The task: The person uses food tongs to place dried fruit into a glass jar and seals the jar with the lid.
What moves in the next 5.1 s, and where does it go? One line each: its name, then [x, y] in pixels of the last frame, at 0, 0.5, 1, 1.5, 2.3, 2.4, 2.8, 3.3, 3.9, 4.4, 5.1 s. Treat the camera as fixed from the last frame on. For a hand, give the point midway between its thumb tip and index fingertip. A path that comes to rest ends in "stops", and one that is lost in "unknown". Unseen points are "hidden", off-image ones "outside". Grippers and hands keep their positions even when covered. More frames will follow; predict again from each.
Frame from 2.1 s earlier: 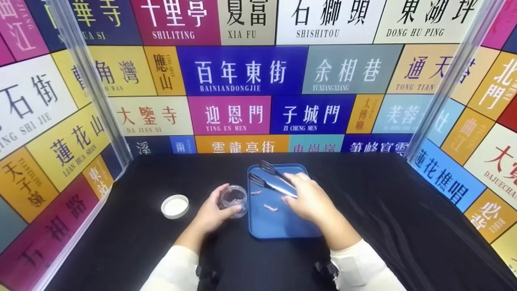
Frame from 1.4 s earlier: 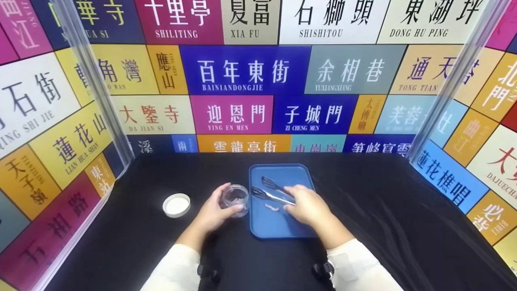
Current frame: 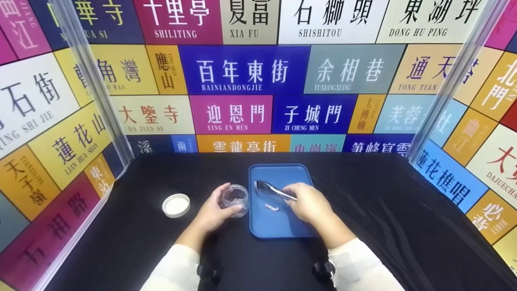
metal food tongs with black tips: [279, 192] [277, 187] [267, 191] [261, 192] [267, 190] [271, 191] [279, 191] [288, 198] [295, 202] [295, 203] [292, 198]
dried fruit strip: hidden [253, 177] [239, 179] [233, 183] hidden hidden hidden hidden hidden hidden hidden
dried fruit strip: [271, 208] [271, 208] [271, 208] [271, 208] [271, 208] [271, 208] [271, 208] [271, 208] [271, 208] [270, 205] [267, 198]
right hand: [290, 193] [288, 188] [279, 190] [275, 192] [282, 189] [283, 189] [291, 190] [301, 198] [307, 204] [307, 203] [305, 198]

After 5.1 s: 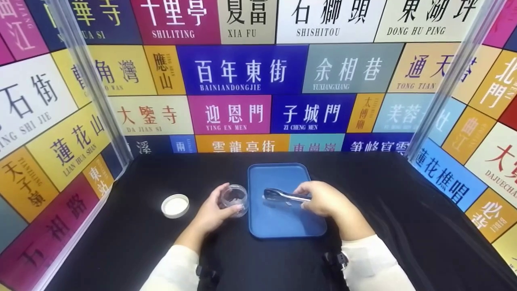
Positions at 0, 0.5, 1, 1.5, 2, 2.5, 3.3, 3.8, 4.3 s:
metal food tongs with black tips: [291, 197] [288, 190] [272, 188] [262, 193] [262, 192] [265, 192] [301, 195] [306, 199] [306, 198]
dried fruit strip: [266, 198] [262, 187] [244, 182] [236, 187] [236, 186] hidden hidden hidden hidden
right hand: [304, 197] [300, 190] [284, 188] [274, 193] [274, 193] [277, 191] [313, 193] [320, 199] [323, 200]

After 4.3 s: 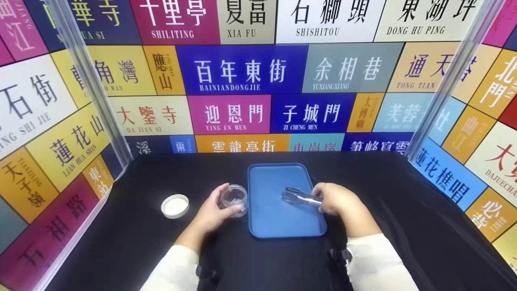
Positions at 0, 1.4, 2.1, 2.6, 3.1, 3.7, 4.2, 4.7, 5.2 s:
metal food tongs with black tips: [306, 198] [291, 187] [267, 189] [260, 191] [262, 189] [287, 175] [315, 169] [338, 170] [353, 180]
dried fruit strip: [286, 199] [269, 181] [242, 180] [237, 185] hidden hidden hidden hidden hidden
right hand: [323, 200] [303, 187] [279, 190] [272, 193] [274, 190] [297, 175] [325, 169] [349, 171] [364, 181]

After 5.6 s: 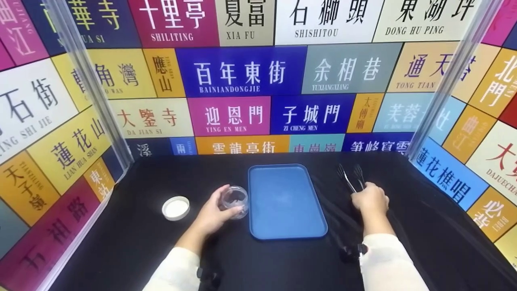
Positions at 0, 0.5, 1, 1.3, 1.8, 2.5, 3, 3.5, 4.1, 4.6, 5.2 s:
white round jar lid: [175, 209] [175, 209] [175, 209] [175, 209] [175, 209] [175, 209] [175, 209] [175, 209] [175, 209] [176, 206] [184, 195]
left hand: [240, 193] [240, 193] [240, 193] [240, 193] [240, 192] [239, 193] [230, 191] [208, 182] [185, 188] [184, 196] [191, 188]
right hand: [365, 185] [361, 175] [315, 167] [289, 174] [254, 185] [239, 193] stops

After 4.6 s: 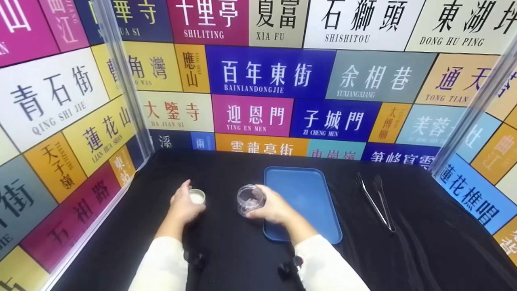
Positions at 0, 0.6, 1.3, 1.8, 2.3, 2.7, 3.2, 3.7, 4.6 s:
small glass jar: [250, 200] [249, 198] [249, 190] [249, 189] [247, 190] [246, 192] stops
white round jar lid: [195, 198] [203, 188] [218, 187] [219, 183] [229, 179] [233, 183] [235, 187] [234, 190] [236, 192]
left hand: [201, 190] [208, 182] [225, 180] [225, 176] [235, 173] [242, 175] [243, 180] [243, 186] [246, 185]
right hand: [254, 198] [252, 195] [251, 187] [251, 186] [249, 187] [247, 188] [246, 189] stops

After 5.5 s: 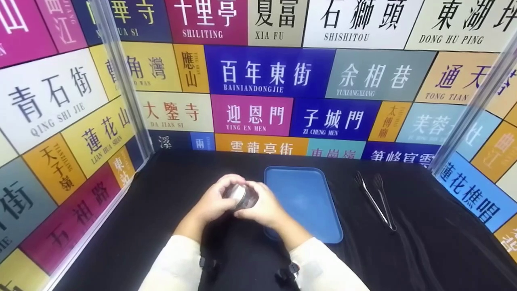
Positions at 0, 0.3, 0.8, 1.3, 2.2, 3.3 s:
white round jar lid: [237, 194] [237, 191] [239, 191] [238, 195] [243, 184] [249, 193]
right hand: [244, 194] [245, 193] [247, 192] [245, 196] [251, 186] [254, 193]

